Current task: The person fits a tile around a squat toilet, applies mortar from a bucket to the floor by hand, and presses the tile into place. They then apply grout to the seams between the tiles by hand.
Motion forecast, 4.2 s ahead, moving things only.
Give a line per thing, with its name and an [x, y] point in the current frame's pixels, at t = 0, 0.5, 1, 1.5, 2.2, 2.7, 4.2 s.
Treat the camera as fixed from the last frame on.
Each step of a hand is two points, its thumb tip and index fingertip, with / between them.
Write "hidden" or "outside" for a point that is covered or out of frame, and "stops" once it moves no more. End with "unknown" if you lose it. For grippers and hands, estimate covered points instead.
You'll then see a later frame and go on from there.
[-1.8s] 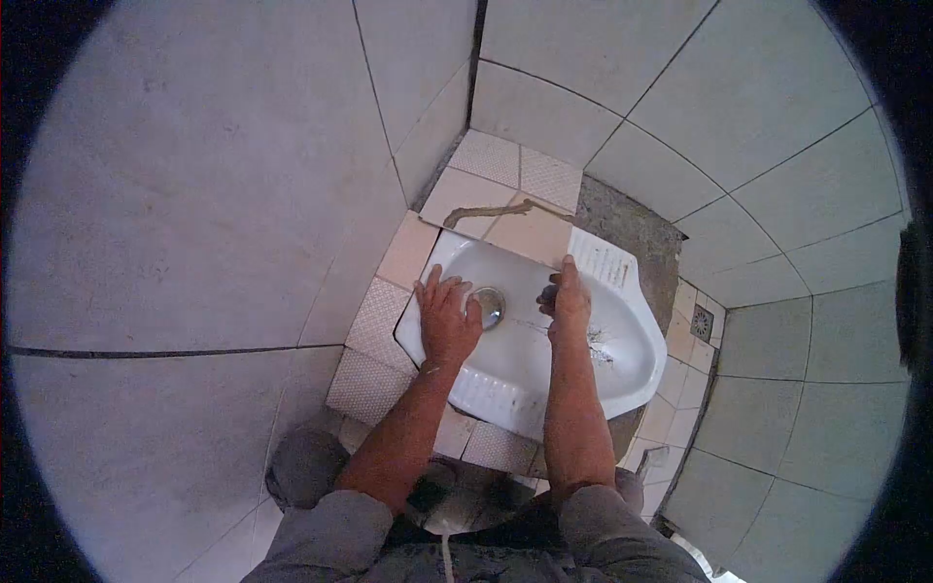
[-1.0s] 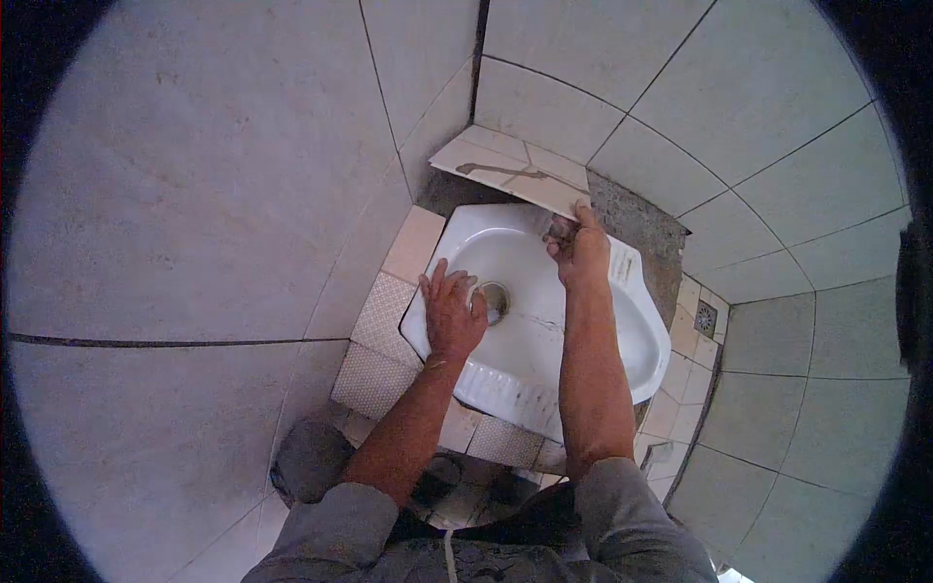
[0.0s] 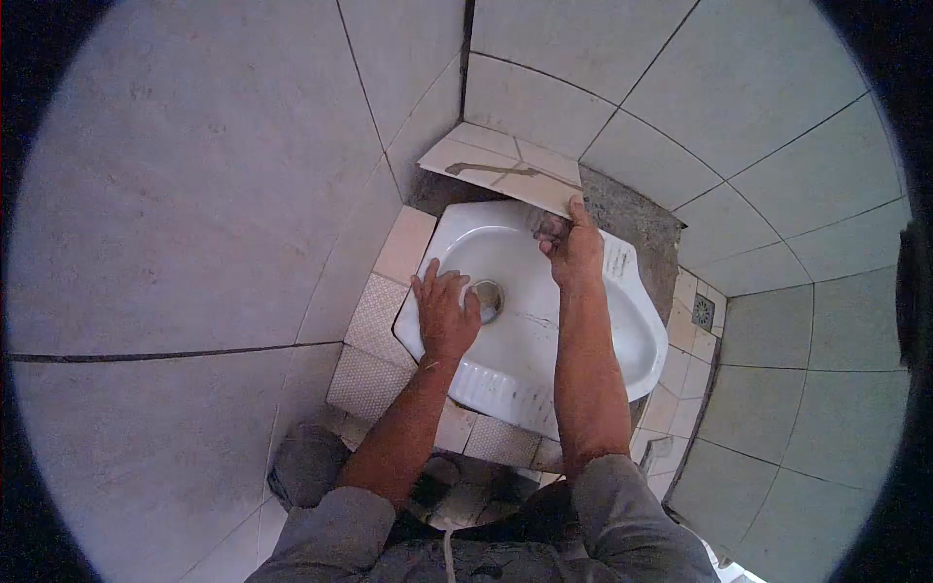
pink patterned tile with a long bent mortar line: [509, 166] [504, 185] stops
right hand: [575, 199]/[560, 206] [557, 231]/[541, 237] [558, 244]/[548, 265] [540, 194]/[542, 170] [550, 212]/[552, 182] [580, 221]/[586, 201] [461, 221]/[453, 192]

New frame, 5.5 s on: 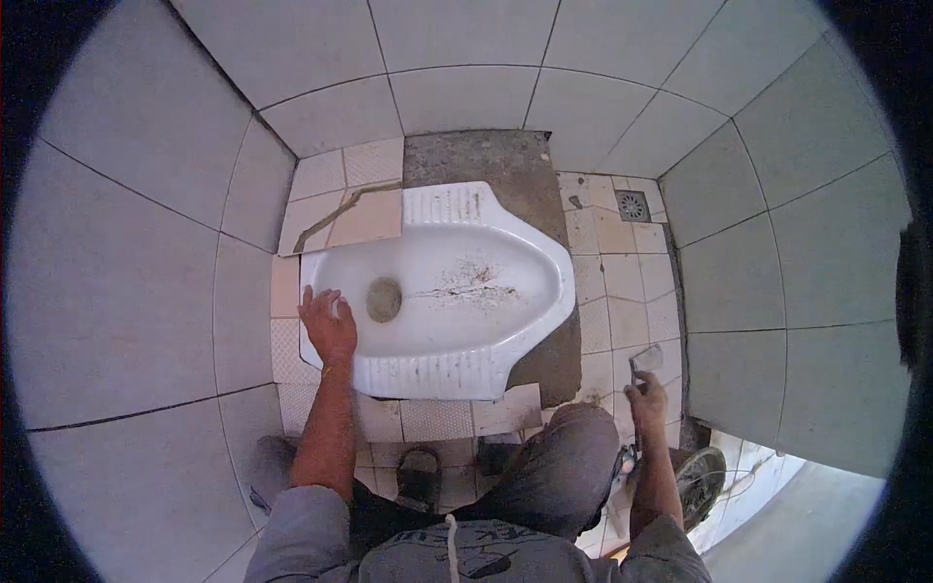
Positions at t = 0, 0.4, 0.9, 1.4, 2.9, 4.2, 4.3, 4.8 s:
pink patterned square tile: hidden hidden hidden hidden hidden [787, 380] [788, 380] [811, 384]
left hand: [343, 303]/[336, 294] [365, 289]/[356, 280] [483, 286]/[474, 273] [505, 324]/[496, 311] [807, 566]/[797, 553] [787, 362]/[782, 345] [787, 364]/[784, 345] [814, 360]/[807, 351]
right hand: [632, 388]/[638, 376] [623, 426]/[630, 415] [655, 515]/[680, 511] [597, 554]/[629, 543] unknown

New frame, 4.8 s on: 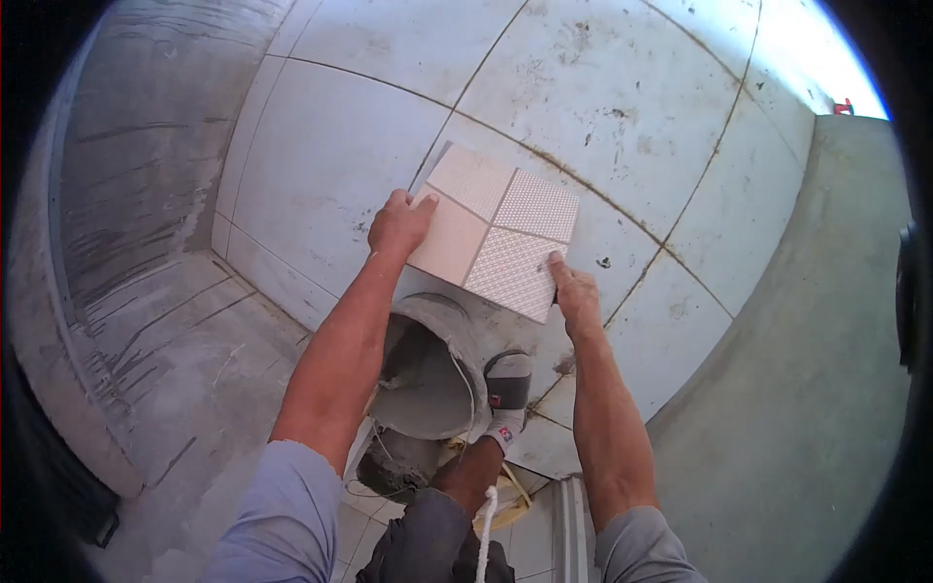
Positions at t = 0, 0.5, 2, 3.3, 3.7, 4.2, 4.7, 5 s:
pink patterned square tile: [491, 229] outside [243, 576] [226, 426] [223, 407] [221, 404] [221, 410] [225, 394]
left hand: [433, 200]/[409, 204] [375, 536]/[394, 499] [236, 565]/[254, 563] [224, 455]/[229, 450] [219, 443]/[221, 441] [217, 439]/[220, 437] [219, 448]/[220, 445] [234, 453]/[241, 447]
right hand: [553, 256]/[547, 282] outside outside/[282, 580] [213, 429]/[225, 419] [213, 403]/[220, 391] stops

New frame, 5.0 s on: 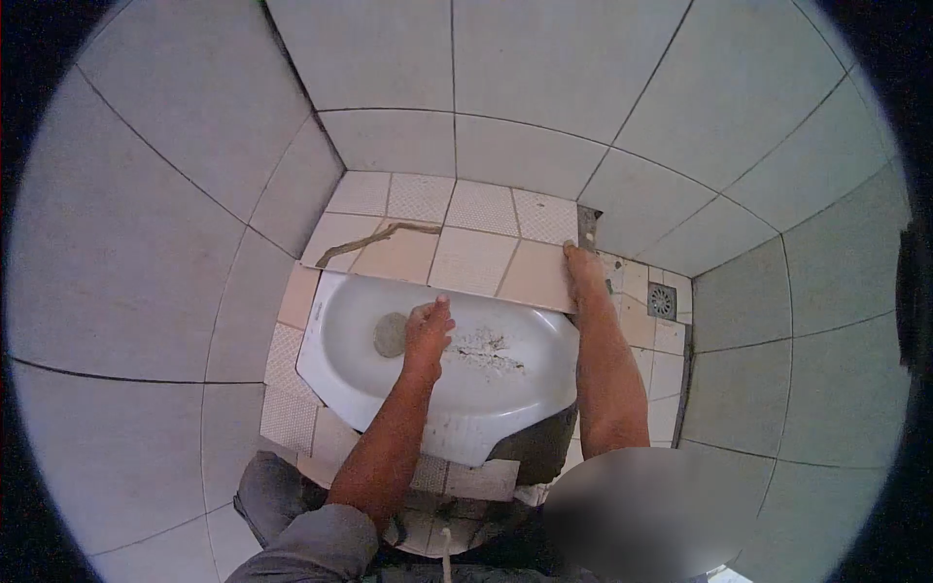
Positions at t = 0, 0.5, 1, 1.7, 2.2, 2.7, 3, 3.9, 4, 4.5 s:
left hand: [443, 298]/[443, 308] [432, 266]/[443, 273] [434, 265]/[441, 271] [468, 281]/[470, 285] stops
right hand: [568, 240]/[563, 252] [565, 245]/[568, 254] [582, 271]/[600, 262] [583, 311]/[581, 287] [582, 329]/[569, 300] [577, 336]/[566, 302] [577, 335]/[567, 302] [571, 335]/[565, 305] [572, 333]/[565, 304] [586, 331]/[577, 304]

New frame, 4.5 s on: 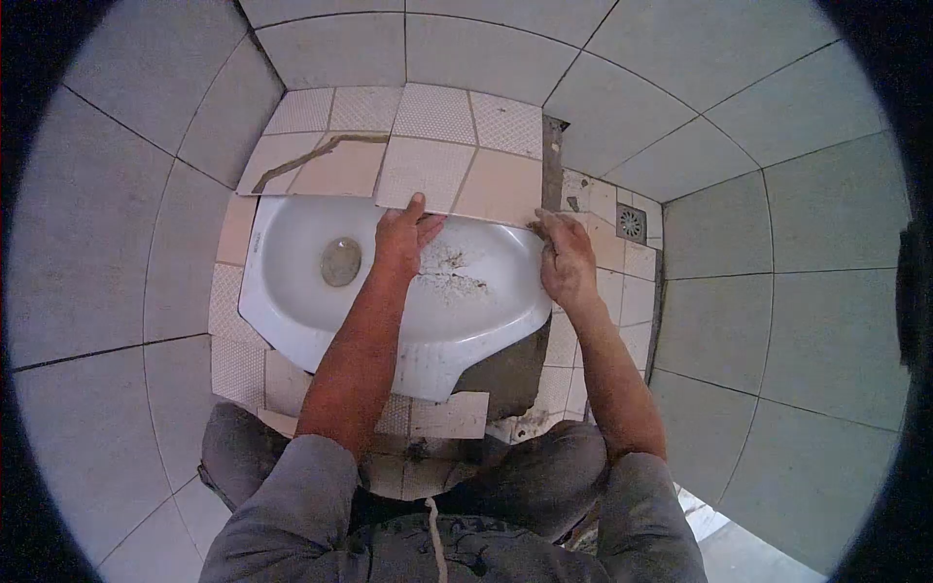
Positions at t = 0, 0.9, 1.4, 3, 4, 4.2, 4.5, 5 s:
left hand: [419, 195]/[421, 201] [421, 195]/[423, 199] [418, 194]/[422, 209] [425, 206]/[420, 203] [409, 193]/[403, 187] [416, 196]/[422, 207] [422, 198]/[423, 208] [420, 195]/[425, 200]
right hand: [556, 244]/[545, 212] [547, 247]/[533, 213] [520, 230]/[511, 188] [679, 411]/[692, 384] [627, 511]/[638, 507] [631, 524]/[650, 521] [653, 523]/[651, 519] [547, 231]/[537, 192]

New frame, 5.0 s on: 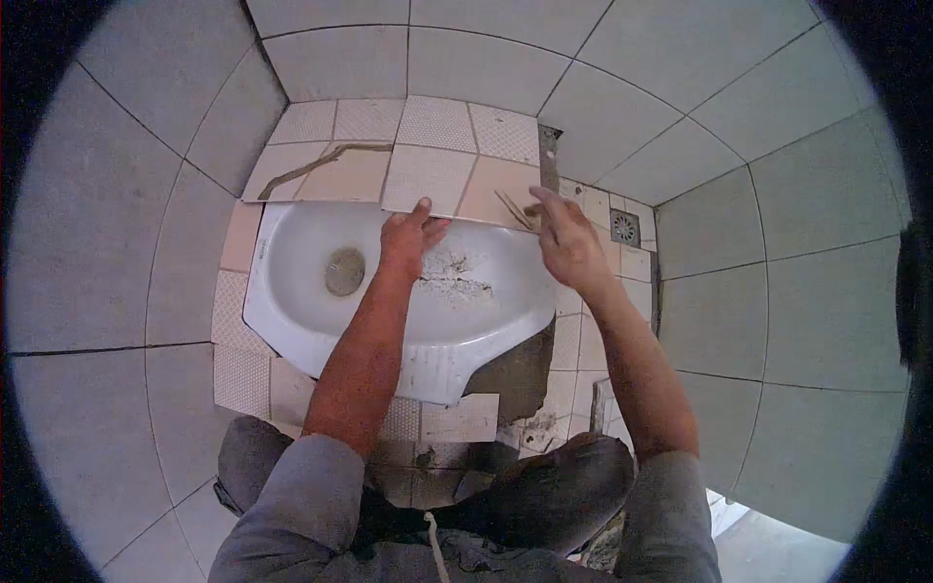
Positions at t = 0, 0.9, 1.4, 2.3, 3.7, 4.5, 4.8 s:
right hand: [550, 228]/[538, 191] [524, 212]/[504, 179] [555, 238]/[532, 207] [485, 201]/[471, 166] [421, 159]/[402, 129] [417, 157]/[399, 126] [405, 164]/[392, 131]

